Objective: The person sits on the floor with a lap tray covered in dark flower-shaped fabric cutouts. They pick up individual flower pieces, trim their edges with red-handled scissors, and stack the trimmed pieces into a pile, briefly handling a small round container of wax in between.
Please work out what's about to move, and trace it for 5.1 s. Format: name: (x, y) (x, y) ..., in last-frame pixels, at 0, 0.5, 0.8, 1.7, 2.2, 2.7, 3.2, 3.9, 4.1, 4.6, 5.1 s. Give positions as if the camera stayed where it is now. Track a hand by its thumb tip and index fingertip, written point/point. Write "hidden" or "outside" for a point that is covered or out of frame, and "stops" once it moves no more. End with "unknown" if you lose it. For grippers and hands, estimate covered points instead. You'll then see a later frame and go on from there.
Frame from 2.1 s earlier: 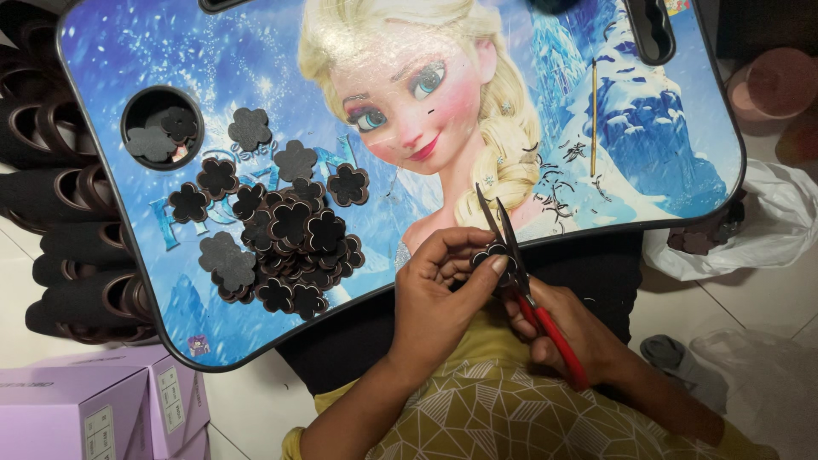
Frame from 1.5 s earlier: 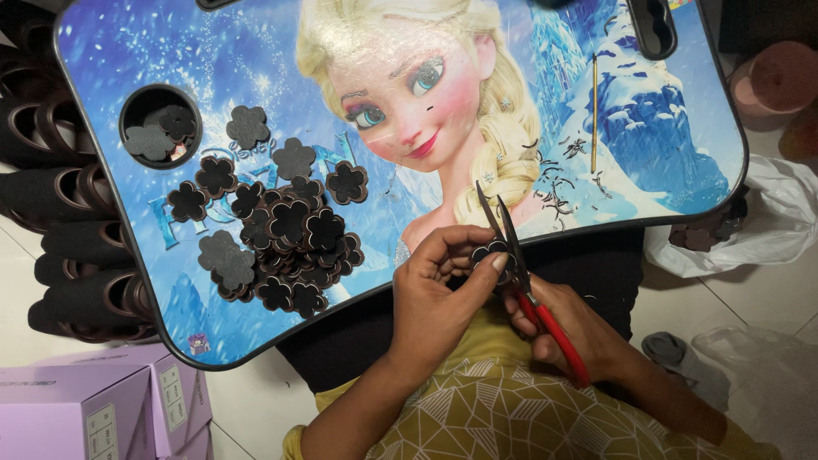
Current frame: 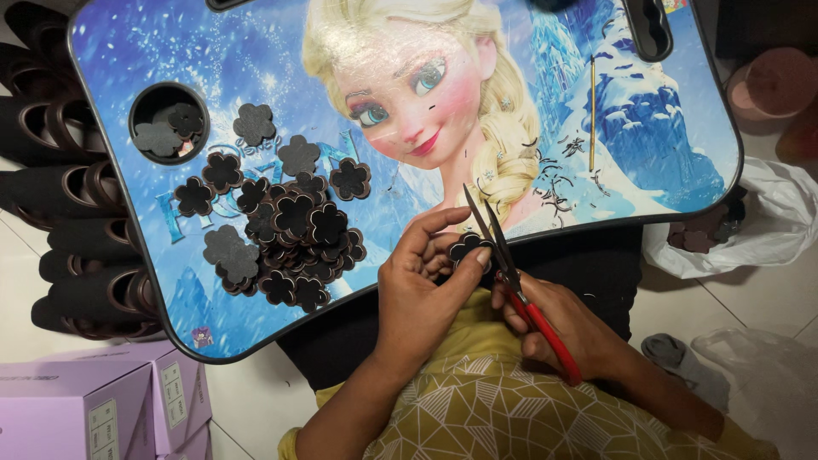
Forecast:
left hand: (484, 256)/(466, 213) (486, 257)/(469, 215) (484, 258)/(467, 217) (472, 253)/(457, 225) (480, 259)/(477, 232) (483, 258)/(469, 219) (484, 259)/(469, 220) (471, 252)/(456, 213) stops
right hand: (532, 348)/(500, 305) (537, 350)/(516, 316) (537, 349)/(523, 321) (537, 346)/(492, 304) (534, 347)/(492, 298) (529, 346)/(494, 294) (534, 346)/(511, 312) (536, 348)/(520, 323) (540, 347)/(502, 314) stops

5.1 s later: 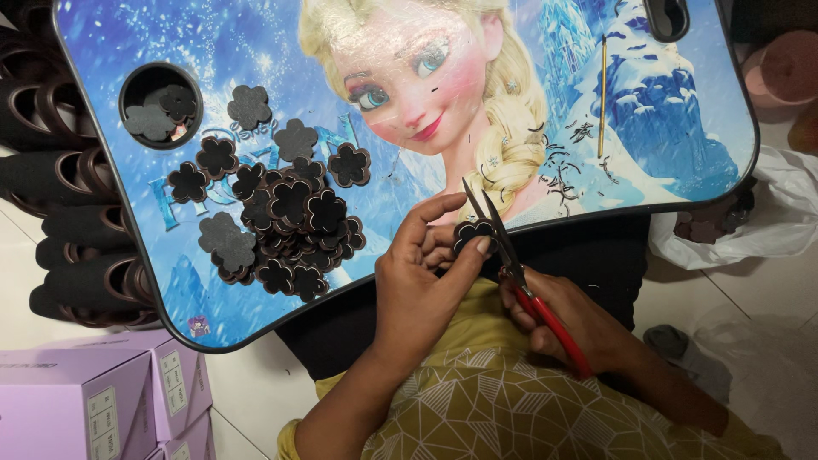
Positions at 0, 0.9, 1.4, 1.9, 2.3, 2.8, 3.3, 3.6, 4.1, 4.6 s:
dark flower cutout: (476, 240) (470, 233) (469, 234) (488, 250) stops
left hand: (481, 245)/(463, 198) (470, 240)/(436, 185) (467, 241)/(440, 190) (494, 253)/(481, 227) (493, 255)/(481, 232) (498, 260)/(486, 238) (498, 257)/(488, 234) stops
right hand: (544, 341)/(509, 305) (539, 346)/(524, 317) (541, 347)/(533, 321) (553, 335)/(496, 305) (557, 339)/(495, 300) (557, 338)/(505, 310) (549, 337)/(511, 313) (554, 336)/(500, 303) (534, 341)/(493, 273) (537, 338)/(500, 289)

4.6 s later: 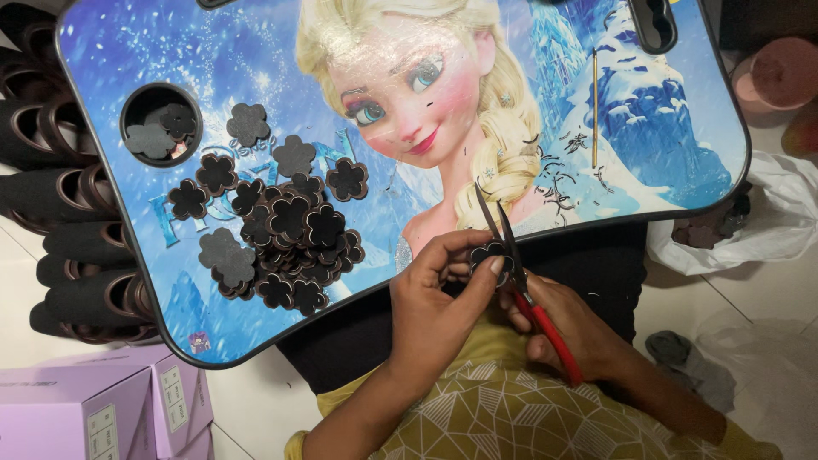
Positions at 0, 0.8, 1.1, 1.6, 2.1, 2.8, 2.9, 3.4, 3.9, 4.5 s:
dark flower cutout: (492, 263) (483, 260) (478, 258) (466, 254) (476, 260) (475, 257) (474, 257) (469, 252) stops
left hand: (495, 265)/(488, 239) (484, 261)/(474, 231) (475, 258)/(465, 228) (475, 257)/(449, 210) (485, 263)/(465, 218) (484, 262)/(462, 214) (483, 263)/(461, 213) (475, 261)/(453, 211) (468, 259)/(444, 210) (463, 258)/(437, 212)
right hand: (538, 348)/(501, 298) (543, 352)/(519, 317) (543, 353)/(528, 323) (537, 356)/(515, 327) (544, 350)/(496, 309) (551, 355)/(513, 322) (551, 357)/(514, 322) (546, 355)/(527, 331) (543, 361)/(529, 332) (548, 362)/(533, 334)

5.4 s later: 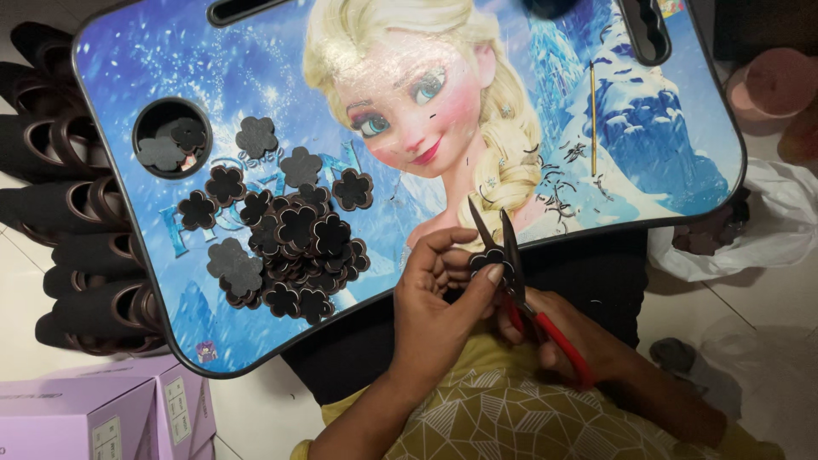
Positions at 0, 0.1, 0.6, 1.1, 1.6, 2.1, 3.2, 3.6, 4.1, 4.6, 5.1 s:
dark flower cutout: (489, 268) (495, 269) (498, 267) (498, 266) (494, 269) (494, 272) (486, 271) (479, 268) (470, 261) (479, 266) (481, 267)
left hand: (494, 273)/(475, 237) (500, 272)/(486, 247) (504, 269)/(493, 250) (503, 271)/(494, 250) (496, 269)/(495, 253) (498, 272)/(497, 254) (490, 270)/(486, 248) (484, 266)/(479, 243) (480, 260)/(458, 218) (489, 267)/(469, 227) (491, 267)/(471, 228)
right hand: (559, 356)/(492, 313) (557, 353)/(488, 310) (553, 347)/(502, 316) (550, 346)/(510, 321) (548, 360)/(501, 302) (536, 358)/(500, 288) (551, 357)/(534, 330) (553, 358)/(537, 333) (553, 356)/(526, 334) (549, 358)/(501, 314) (550, 355)/(513, 326)

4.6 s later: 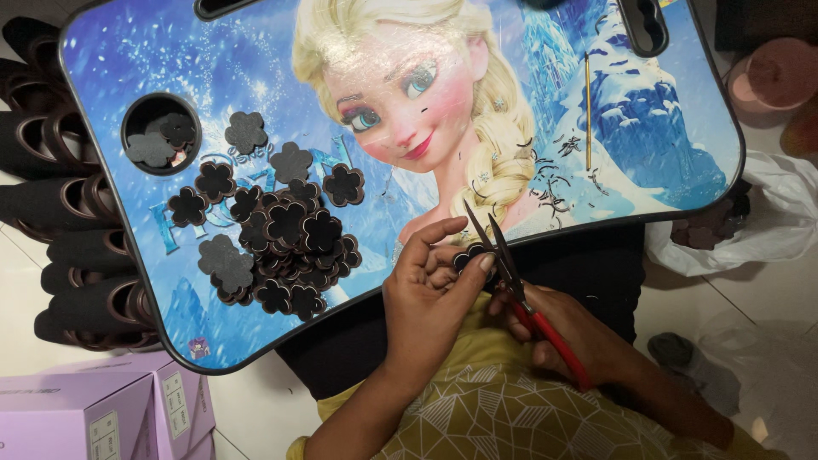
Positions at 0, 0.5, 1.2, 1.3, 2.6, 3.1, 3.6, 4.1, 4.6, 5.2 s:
red-handled scissors: (515, 291) (516, 290) (515, 290) (515, 290) (514, 296) (514, 296) (518, 289) (517, 287) (533, 271) (541, 262)
dark flower cutout: (474, 262) (476, 263) (473, 261) (473, 260) (462, 251) (463, 251) (495, 268) (493, 268) (462, 239) (438, 181)
left hand: (484, 262)/(464, 223) (486, 263)/(466, 224) (484, 264)/(463, 220) (481, 262)/(459, 217) (460, 252)/(433, 210) (464, 256)/(441, 216) (500, 275)/(487, 253) (499, 271)/(488, 251) (469, 251)/(447, 212) (447, 197)/(427, 152)
right hand: (543, 354)/(497, 310) (544, 351)/(509, 321) (546, 350)/(519, 327) (546, 354)/(522, 327) (545, 361)/(538, 332) (545, 363)/(535, 334) (557, 349)/(499, 317) (552, 347)/(510, 324) (559, 321)/(522, 310) (574, 313)/(525, 300)

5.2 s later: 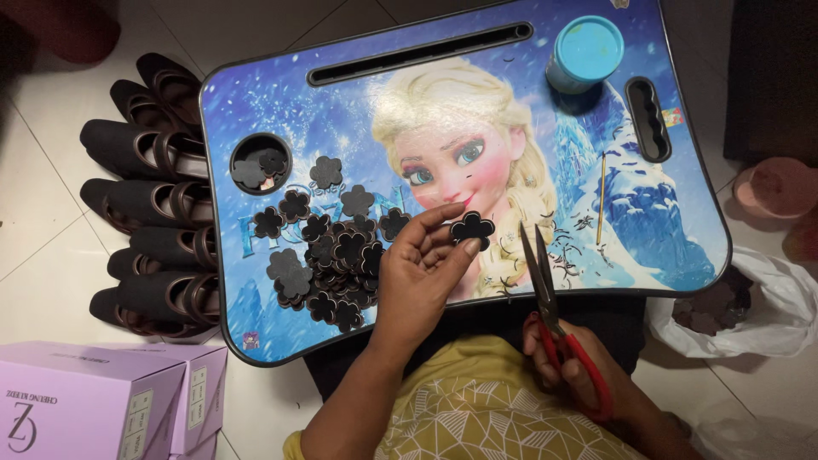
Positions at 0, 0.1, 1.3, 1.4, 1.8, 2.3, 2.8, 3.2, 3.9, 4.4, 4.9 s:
red-handled scissors: (550, 317) (559, 306) (606, 291) (606, 293) (600, 293) (565, 298) (557, 301) (556, 304) (551, 307) stops
dark flower cutout: (472, 231) (473, 224) (454, 178) stops
dark flower cutout: (395, 225) (395, 225) (395, 225) (398, 222) (422, 204) (516, 229) (529, 237) (530, 241) (526, 242) (527, 242) (521, 245)
left hand: (475, 245)/(463, 207) (464, 230)/(462, 203) (405, 248)/(388, 219) (407, 248)/(389, 217) (434, 233)/(420, 219) (515, 250)/(512, 225) (524, 264)/(517, 229) (522, 265)/(513, 234) (519, 266)/(508, 232) (520, 266)/(510, 233) (513, 270)/(505, 230)
right hand: (574, 366)/(531, 351) (588, 360)/(539, 345) (672, 306)/(589, 342) (671, 305)/(590, 342) (651, 308)/(584, 340) (597, 342)/(536, 326) (574, 354)/(529, 334) (573, 356)/(530, 337) (566, 355)/(530, 342) (571, 360)/(541, 350) (569, 363)/(547, 359)

